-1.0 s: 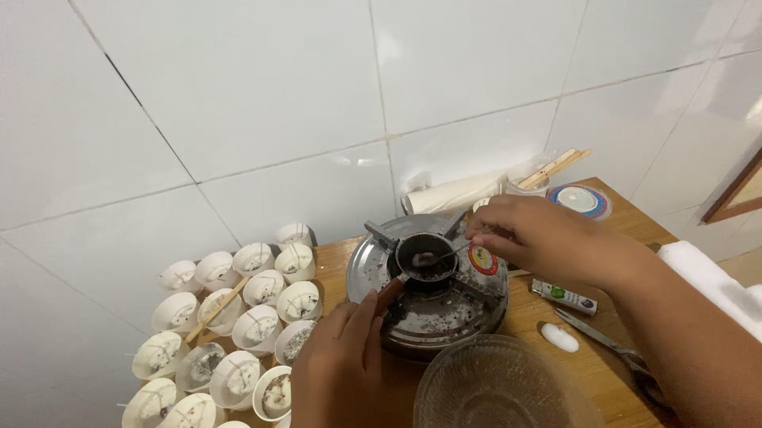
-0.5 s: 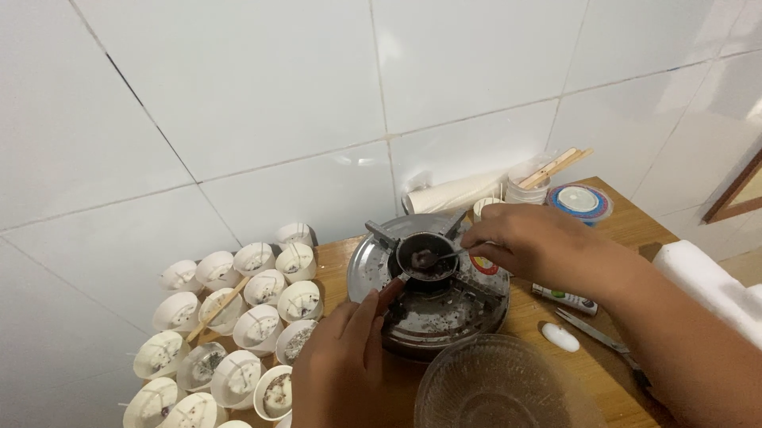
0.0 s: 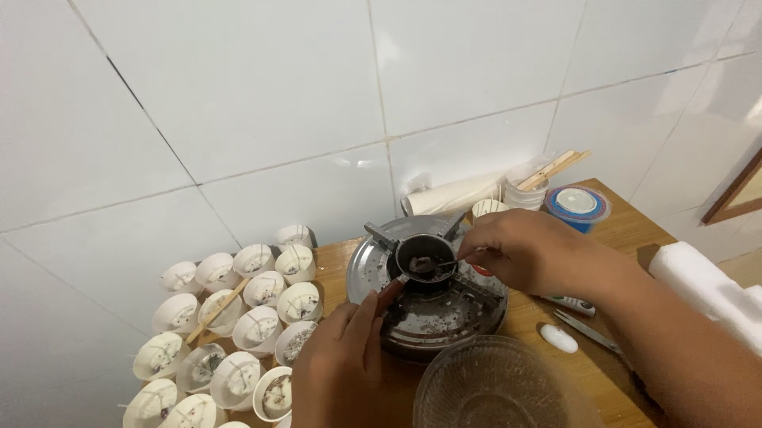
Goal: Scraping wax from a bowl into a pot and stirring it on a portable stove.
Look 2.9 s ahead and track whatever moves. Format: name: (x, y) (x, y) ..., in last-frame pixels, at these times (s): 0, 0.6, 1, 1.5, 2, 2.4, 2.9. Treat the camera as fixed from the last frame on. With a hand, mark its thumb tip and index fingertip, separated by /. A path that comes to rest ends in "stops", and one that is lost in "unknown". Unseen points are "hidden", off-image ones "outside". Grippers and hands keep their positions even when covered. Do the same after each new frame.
small metal spoon: (450, 263) (452, 246) (444, 239) (442, 255) (452, 241) (455, 239) (457, 233)
right hand: (483, 258)/(465, 266) (460, 235)/(455, 239) (462, 219)/(455, 228) (447, 243)/(452, 252) (466, 219)/(462, 234) (468, 209)/(462, 229) (474, 196)/(465, 215)

